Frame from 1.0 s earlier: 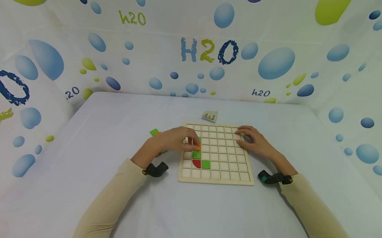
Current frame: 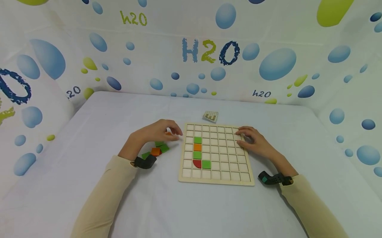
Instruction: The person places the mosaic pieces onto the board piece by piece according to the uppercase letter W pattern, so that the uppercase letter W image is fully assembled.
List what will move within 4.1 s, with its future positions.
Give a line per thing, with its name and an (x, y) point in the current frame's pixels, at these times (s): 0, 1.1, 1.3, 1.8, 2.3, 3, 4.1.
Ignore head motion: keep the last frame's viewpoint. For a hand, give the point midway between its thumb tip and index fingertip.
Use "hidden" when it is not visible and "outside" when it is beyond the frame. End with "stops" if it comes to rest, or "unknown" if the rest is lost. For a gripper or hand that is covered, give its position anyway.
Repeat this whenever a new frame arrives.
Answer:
orange square tile: hidden (169, 135) (169, 135) (171, 135) (173, 136) (180, 137) (194, 145)
left hand: (175, 138) (166, 138) (167, 137) (169, 137) (171, 137) (178, 138) (191, 147)

